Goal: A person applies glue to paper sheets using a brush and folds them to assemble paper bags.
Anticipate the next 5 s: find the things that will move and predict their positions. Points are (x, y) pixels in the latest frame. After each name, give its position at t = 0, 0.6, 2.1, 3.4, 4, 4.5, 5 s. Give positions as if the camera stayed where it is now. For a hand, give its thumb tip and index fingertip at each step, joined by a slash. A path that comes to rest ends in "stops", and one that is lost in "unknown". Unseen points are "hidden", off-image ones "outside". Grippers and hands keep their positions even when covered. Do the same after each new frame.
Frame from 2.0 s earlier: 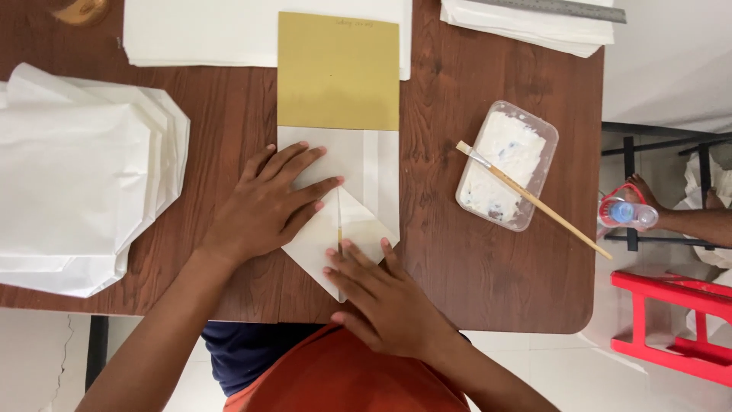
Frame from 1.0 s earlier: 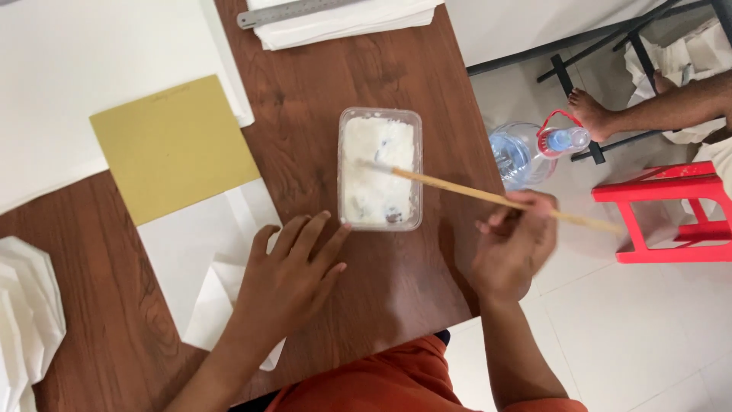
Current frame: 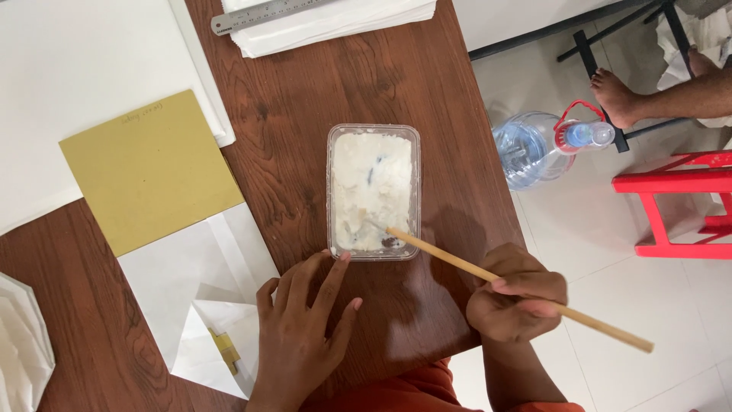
wooden-handled glue brush: (511, 285) (528, 247) (269, 404) (320, 370) (320, 362) (319, 376) (315, 368)
left hand: (355, 297)/(346, 257) (281, 307)/(272, 278) (203, 296)/(193, 296) stops
right hand: (544, 307)/(507, 286) (578, 252)/(536, 249) outside/(323, 395) (366, 381)/(360, 359) (362, 361)/(350, 354) (361, 375)/(349, 361) (350, 375)/(352, 352)

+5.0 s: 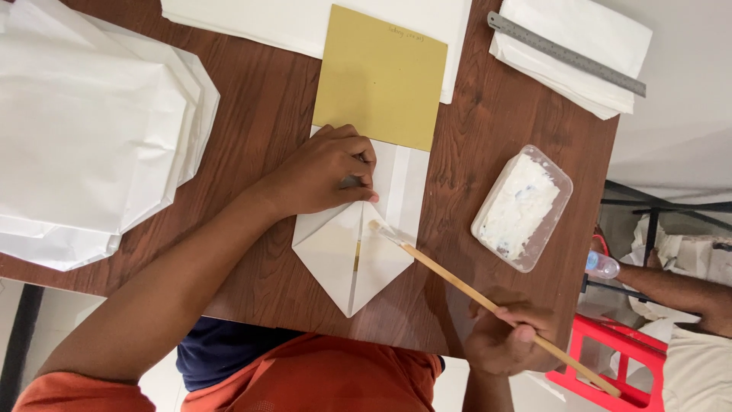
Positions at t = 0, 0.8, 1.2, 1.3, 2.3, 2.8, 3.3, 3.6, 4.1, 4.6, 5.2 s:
wooden-handled glue brush: (494, 309) (474, 298) (490, 313) (485, 306) (499, 311) (499, 305) (438, 318) (445, 312) (465, 316) (544, 259) (535, 244)
left hand: (377, 201)/(362, 197) (374, 196)/(360, 198) (377, 203)/(364, 198) (377, 204)/(364, 198) (372, 197)/(358, 195) (372, 197)/(357, 197) (371, 197)/(358, 196) (372, 197)/(359, 197) (373, 196)/(360, 197) (371, 192)/(368, 195) (332, 239)/(323, 239)
right hand: (521, 328)/(500, 315) (505, 326)/(483, 308) (525, 339)/(499, 322) (518, 334)/(493, 318) (533, 327)/(506, 318) (537, 330)/(514, 320) (479, 353)/(459, 332) (474, 340)/(456, 323) (500, 347)/(482, 333) (598, 291)/(573, 278) (555, 273)/(542, 259)

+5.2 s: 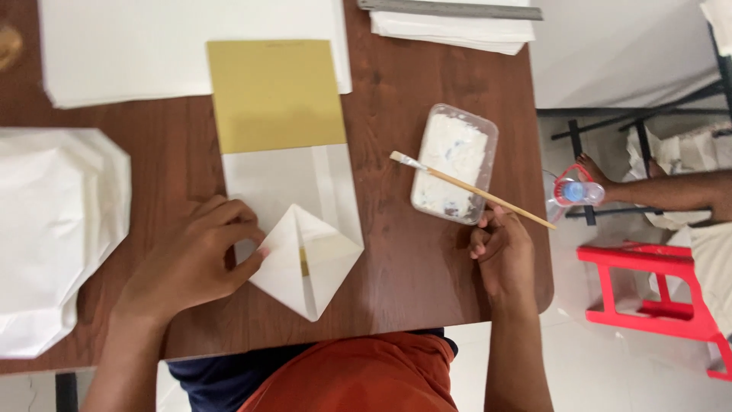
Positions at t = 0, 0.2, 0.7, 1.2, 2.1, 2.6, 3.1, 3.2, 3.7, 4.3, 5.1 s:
left hand: (262, 250)/(256, 252) (256, 248)/(254, 252) (258, 240)/(258, 242) (257, 234)/(261, 235) (257, 248)/(269, 247) (265, 293)/(301, 253) (257, 291)/(299, 267) (249, 291)/(289, 265) (274, 284)/(299, 252) (279, 298)/(309, 271) (308, 230)/(256, 185)
right hand: (497, 212)/(484, 203) (486, 241)/(485, 238) (335, 240)/(332, 228) (325, 224)/(323, 222) (306, 239)/(326, 228) (325, 225)/(349, 220) (325, 223)/(323, 221) (327, 225)/(316, 225) (314, 314)/(302, 252) (307, 310)/(311, 258) (463, 251)/(450, 260)

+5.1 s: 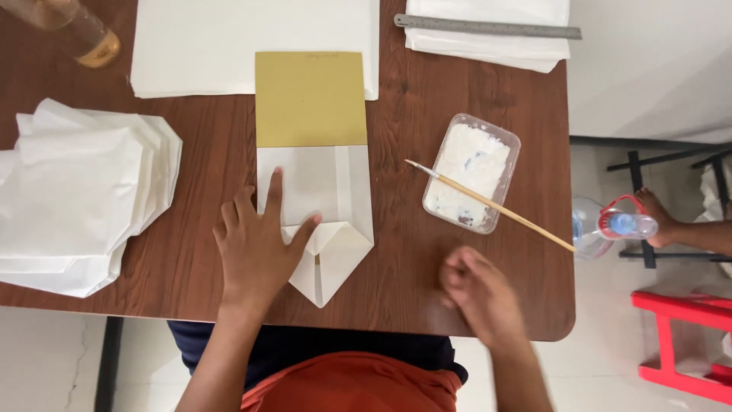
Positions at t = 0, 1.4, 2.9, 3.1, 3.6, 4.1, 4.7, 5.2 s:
wooden-handled glue brush: (491, 205) (585, 235) (390, 270) (391, 263) (385, 261) (386, 261) (399, 257) (423, 262)
white paper bag with yellow card insert: (315, 216) (303, 140) (298, 150) stops
left hand: (315, 217)/(274, 171) (292, 123)/(269, 90) (304, 183)/(280, 113) stops
right hand: (465, 255)/(451, 263) (632, 256)/(609, 254) (426, 289)/(422, 282) (437, 279)/(429, 271) (437, 270)/(431, 273) (431, 276)/(430, 272) (442, 273)/(446, 269) (459, 289)/(452, 271)

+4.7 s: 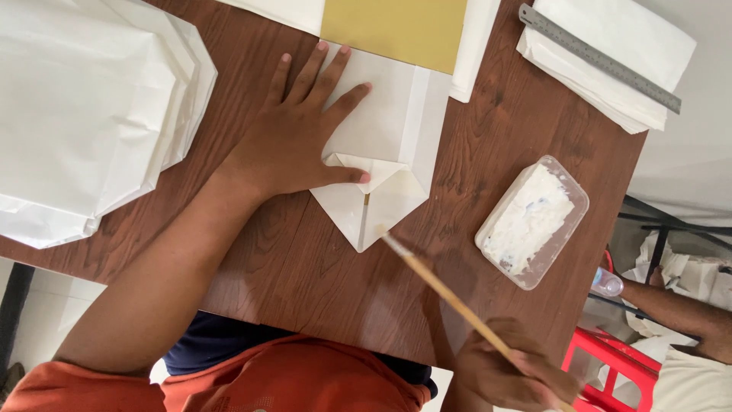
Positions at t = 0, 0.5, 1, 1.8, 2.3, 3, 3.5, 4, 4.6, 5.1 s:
wooden-handled glue brush: (483, 330) (491, 328) (483, 335) (495, 328) (472, 324) (468, 330) (477, 335) (459, 352) (476, 332) (472, 332)
right hand: (549, 383)/(529, 358) (537, 383)/(515, 344) (533, 390)/(514, 353) (550, 370)/(526, 351) (532, 363)/(503, 339) (523, 377)/(497, 340) (547, 401)/(520, 360) (493, 370)/(477, 353) (511, 350)/(488, 331) (516, 367)/(483, 344)

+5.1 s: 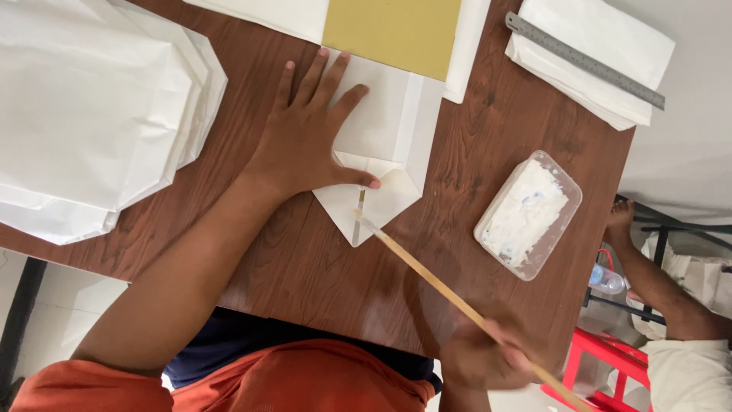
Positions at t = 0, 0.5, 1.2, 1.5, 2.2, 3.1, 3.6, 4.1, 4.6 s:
wooden-handled glue brush: (474, 315) (543, 272) (535, 243) (529, 245) stops
white paper bag with yellow card insert: (373, 142) (376, 147) (379, 144) (368, 159) (367, 169) (370, 175) (369, 181) (367, 178) (364, 177)
left hand: (380, 190)/(362, 91) (370, 196)/(369, 87) (373, 175)/(371, 92) (364, 186)/(359, 102) (364, 199)/(357, 117) (327, 236)/(328, 249) (334, 245)/(339, 240) (341, 244)/(339, 246) (347, 228)/(343, 225)
right hand: (517, 349)/(485, 332) (607, 304)/(576, 296) (561, 273)/(549, 260) (498, 315)/(493, 313) (349, 266)/(351, 268) (380, 272)/(389, 249) (389, 257)/(386, 257) (381, 250)/(381, 245) (374, 231)/(376, 236)

